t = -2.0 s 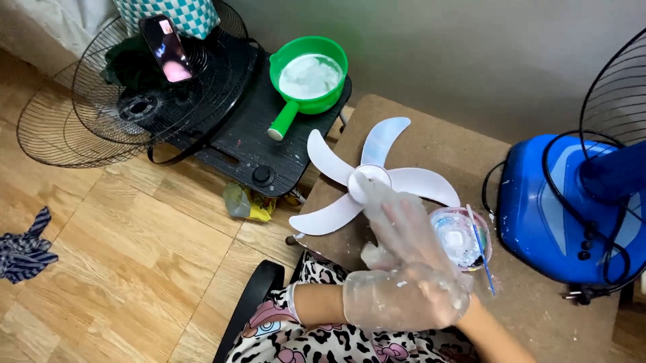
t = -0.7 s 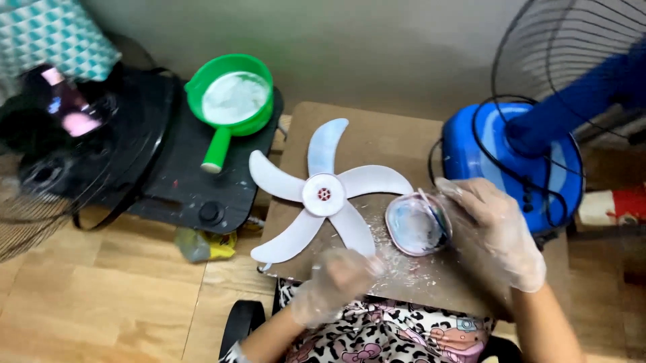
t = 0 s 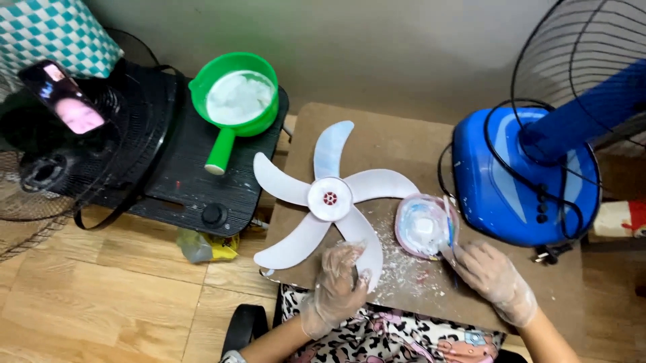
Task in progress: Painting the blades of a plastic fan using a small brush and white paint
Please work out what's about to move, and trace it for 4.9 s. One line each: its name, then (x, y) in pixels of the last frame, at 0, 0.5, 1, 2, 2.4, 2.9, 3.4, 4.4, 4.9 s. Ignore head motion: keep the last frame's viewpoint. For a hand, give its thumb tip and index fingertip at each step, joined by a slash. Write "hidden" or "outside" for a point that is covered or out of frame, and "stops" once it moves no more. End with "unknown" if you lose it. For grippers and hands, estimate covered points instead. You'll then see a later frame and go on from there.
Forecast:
white five-blade plastic fan propeller: (330, 199) (330, 199) (328, 198) (336, 199) (343, 210) (343, 209) (343, 209) (350, 212) (349, 213)
small paint-stained plastic bowl: (426, 226) (412, 153) (405, 144) (411, 140) stops
small blue paintbrush: (450, 234) (434, 167) (430, 150) (438, 171) (431, 166) (434, 169) (432, 167) (387, 216) (387, 223)
left hand: (367, 270)/(360, 246) (366, 268)/(365, 244) (347, 224)/(330, 193) (344, 224)/(310, 187) (356, 235)/(320, 186) (357, 225)/(320, 184) (357, 227)/(320, 182) (360, 233)/(318, 185) (362, 235)/(315, 184)
right hand: (459, 260)/(452, 256) (437, 193)/(424, 182) (435, 174)/(425, 164) (435, 165)/(433, 166) (428, 164)/(427, 159) (426, 162)/(425, 161) (427, 160)/(426, 160) (374, 211)/(371, 209) (372, 218)/(371, 216)

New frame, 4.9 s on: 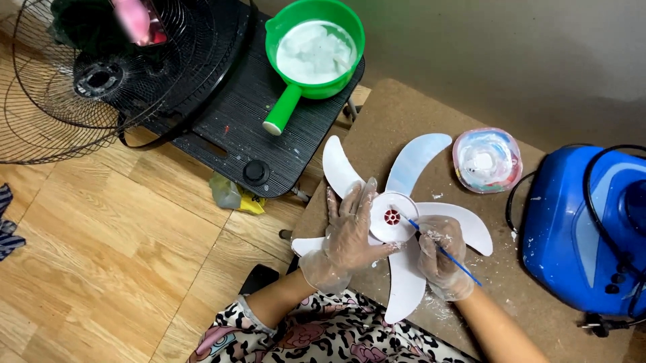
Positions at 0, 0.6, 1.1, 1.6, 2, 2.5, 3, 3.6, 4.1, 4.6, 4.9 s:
small blue paintbrush: (436, 245) (432, 242) (422, 244) (419, 243) (420, 245) (420, 246) (421, 243) (421, 249) (422, 253) (460, 246) (431, 259)
left hand: (404, 248)/(372, 181) (404, 251)/(372, 180) (399, 252)/(373, 179) (394, 250)/(376, 184) (401, 249)/(373, 179) (404, 249)/(375, 182) (402, 248)/(372, 181) (393, 240)/(357, 175) (366, 220)/(345, 169) (361, 218)/(345, 171) (357, 216)/(345, 171)
right hand: (423, 236)/(421, 232) (416, 232)/(414, 226) (406, 233)/(408, 230) (399, 234)/(402, 230) (402, 239)/(403, 231) (403, 240)/(403, 232) (404, 240)/(404, 232) (405, 243)/(404, 234) (402, 244)/(399, 236) (442, 236)/(435, 234) (417, 253)/(412, 250)

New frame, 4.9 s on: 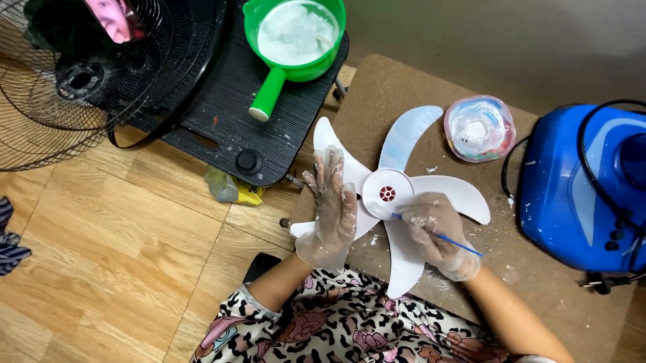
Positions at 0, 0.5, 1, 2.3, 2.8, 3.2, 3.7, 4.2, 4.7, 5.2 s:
small blue paintbrush: (427, 230) (522, 175) (491, 164) (470, 198) (499, 201) (456, 197) (437, 229) (494, 193) (461, 189) (452, 182)
left hand: (349, 193)/(335, 150) (359, 184)/(341, 155) (359, 185)/(340, 153) (342, 238)/(340, 170) (303, 213)/(309, 167) (338, 220)/(302, 244) (343, 232)/(325, 192) (373, 229)/(335, 165) (387, 231)/(337, 169) (391, 225)/(362, 173)
right hand: (412, 225)/(408, 223) (513, 154)/(515, 159) (484, 149)/(486, 156) (463, 187)/(472, 170) (480, 186)/(481, 176) (444, 205)/(447, 176) (423, 237)/(424, 208) (480, 173)/(478, 175) (449, 169)/(441, 171) (442, 167)/(437, 174)

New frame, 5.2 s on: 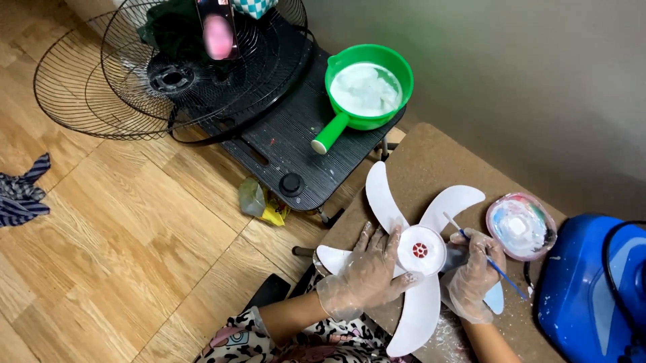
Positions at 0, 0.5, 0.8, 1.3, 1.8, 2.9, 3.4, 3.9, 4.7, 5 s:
small blue paintbrush: (485, 255) (471, 255) (474, 258) (455, 266) (452, 261) (447, 263) (452, 265) (454, 266) (547, 263) (543, 267)
left hand: (419, 279)/(400, 224) (414, 279)/(391, 226) (413, 280)/(393, 219) (412, 280)/(392, 221) (409, 276)/(385, 214) (409, 275)/(386, 213) (409, 274)/(384, 211) (406, 278)/(384, 215) (414, 279)/(390, 213) (418, 280)/(391, 211)
right hand: (478, 238)/(470, 243) (467, 238)/(464, 237) (457, 238)/(458, 242) (439, 249)/(439, 250) (432, 249)/(434, 251) (428, 249)/(432, 254) (432, 249)/(441, 262) (431, 248)/(432, 257) (539, 245)/(544, 248) (528, 245)/(536, 246)

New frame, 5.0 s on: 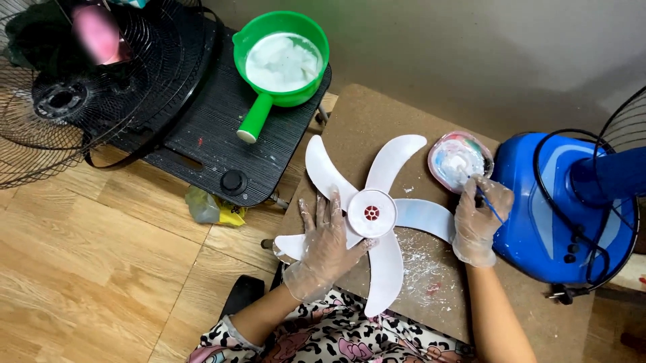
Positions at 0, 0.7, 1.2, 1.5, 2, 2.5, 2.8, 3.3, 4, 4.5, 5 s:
small blue paintbrush: (485, 198) (490, 202) (460, 215) (417, 216) (407, 213) (409, 210) (409, 210) (415, 209) (418, 206) (487, 196) (484, 199)
left hand: (374, 244)/(332, 185) (376, 245)/(334, 191) (374, 247)/(346, 193) (368, 241)/(348, 190) (365, 238)/(337, 182) (364, 237)/(336, 183) (365, 237)/(337, 182) (367, 241)/(339, 185) (372, 244)/(342, 185) stops
right hand: (468, 180)/(475, 180) (476, 187)/(476, 187) (445, 200)/(437, 195) (390, 213)/(388, 214) (371, 211)/(374, 218) (369, 211)/(372, 221) (373, 212)/(374, 220) (379, 214)/(379, 224) (386, 216)/(385, 227) (480, 182)/(474, 190) (466, 178)/(471, 182)

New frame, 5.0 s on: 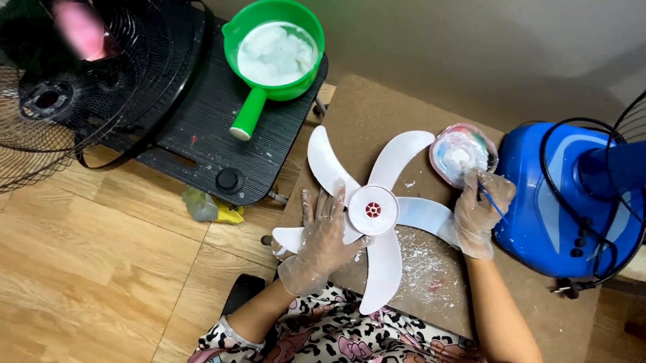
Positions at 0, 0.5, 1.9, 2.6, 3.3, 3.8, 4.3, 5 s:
small blue paintbrush: (488, 196) (490, 201) (454, 172) (451, 170) (458, 169) (447, 168) (499, 180) (494, 188)
right hand: (469, 173)/(474, 178) (476, 185)/(470, 190) (437, 152)/(444, 154) (434, 153)/(447, 156) (437, 153)/(451, 161) (429, 152)/(440, 163) (487, 157)/(478, 174) (485, 171)/(490, 175)

